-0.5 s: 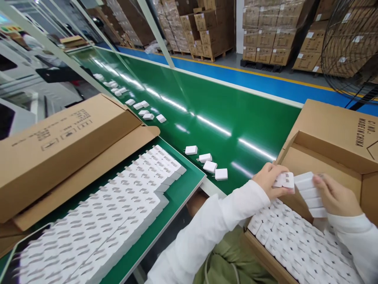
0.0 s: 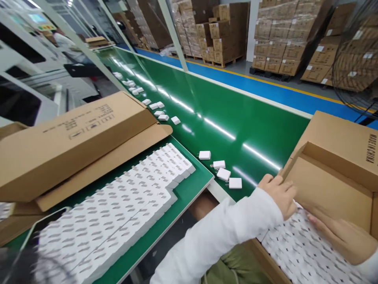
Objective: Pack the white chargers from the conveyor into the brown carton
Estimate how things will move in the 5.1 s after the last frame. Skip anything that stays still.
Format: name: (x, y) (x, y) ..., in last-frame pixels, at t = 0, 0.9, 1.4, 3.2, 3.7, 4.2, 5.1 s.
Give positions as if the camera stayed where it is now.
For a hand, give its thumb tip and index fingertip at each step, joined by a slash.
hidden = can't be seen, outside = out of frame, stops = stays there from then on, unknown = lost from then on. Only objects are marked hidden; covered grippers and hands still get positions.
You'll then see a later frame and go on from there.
white charger: (204, 155) (204, 155) (204, 168) hidden hidden hidden hidden
white charger: (219, 165) (211, 154) hidden hidden hidden hidden hidden
pair of white chargers: (230, 179) (230, 188) (156, 231) hidden hidden hidden hidden
left hand: (287, 197)/(289, 190) (240, 180)/(241, 182) (219, 230)/(214, 210) unknown
right hand: (315, 218)/(301, 204) (224, 158)/(227, 153) (215, 168)/(216, 164) (370, 241)/(355, 231) unknown

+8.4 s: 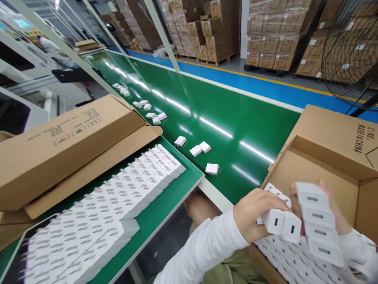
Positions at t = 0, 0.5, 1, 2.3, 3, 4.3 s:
stack of white chargers: (318, 222) (307, 182) hidden hidden hidden hidden
white charger: (180, 141) (180, 141) (180, 141) (180, 141) (188, 161) (221, 179)
white charger: (205, 147) (205, 147) (205, 147) (229, 145) hidden hidden
white charger: (196, 151) (196, 151) (196, 151) (219, 168) (228, 178) hidden
left hand: (287, 231)/(288, 214) (299, 179)/(297, 172) (279, 169)/(284, 172) (222, 172)/(222, 163) (235, 185)/(230, 172) (234, 185)/(229, 169)
right hand: (315, 179)/(295, 199) (302, 181)/(307, 184) (298, 188)/(290, 193) (230, 148)/(234, 141) (217, 159)/(210, 157) (236, 180)/(233, 171)

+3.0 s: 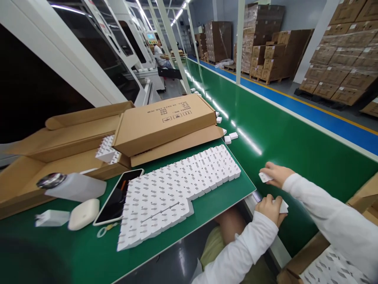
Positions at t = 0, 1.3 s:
white charger: (265, 177) (301, 212)
right hand: (269, 180)/(261, 175) (290, 213)/(284, 201)

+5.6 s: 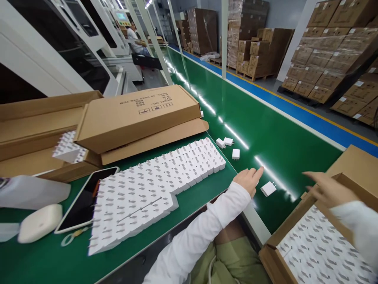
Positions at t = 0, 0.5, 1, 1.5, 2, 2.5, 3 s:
white charger: (269, 189) (276, 165) hidden hidden hidden hidden hidden
stack of white chargers: hidden hidden (262, 206) (269, 176) (263, 181) (355, 232) outside
white charger: (228, 141) (228, 141) (228, 141) (228, 141) (228, 141) (275, 165) hidden
left hand: (249, 185)/(258, 172) (256, 185)/(259, 184) (262, 218)/(261, 195) (263, 181)/(266, 165) (241, 166)/(240, 162) (249, 170)/(251, 163) (257, 183)/(259, 173)

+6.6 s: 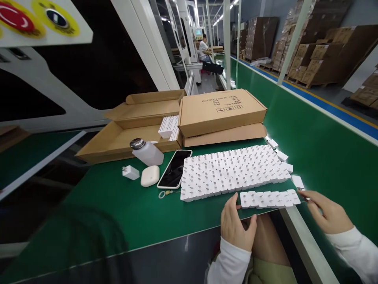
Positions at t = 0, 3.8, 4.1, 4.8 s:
white charger: hidden (376, 247) (376, 247) (316, 250)
white charger: hidden (342, 211) (342, 211) (331, 219)
right hand: (304, 202)/(295, 193) outside outside (322, 220)/(319, 210)

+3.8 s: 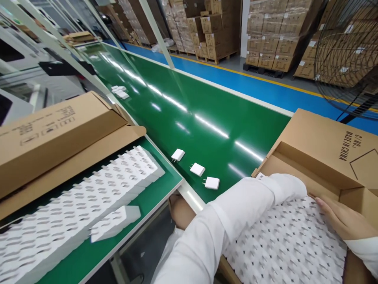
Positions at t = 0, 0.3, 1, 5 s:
white charger: (211, 183) (211, 183) (170, 225) hidden
white charger: (197, 169) (197, 169) (197, 181) hidden
white charger: (178, 155) (178, 155) (178, 155) (280, 172)
right hand: (317, 201)/(310, 202) (322, 195)/(317, 189) (206, 182)/(205, 174) unknown

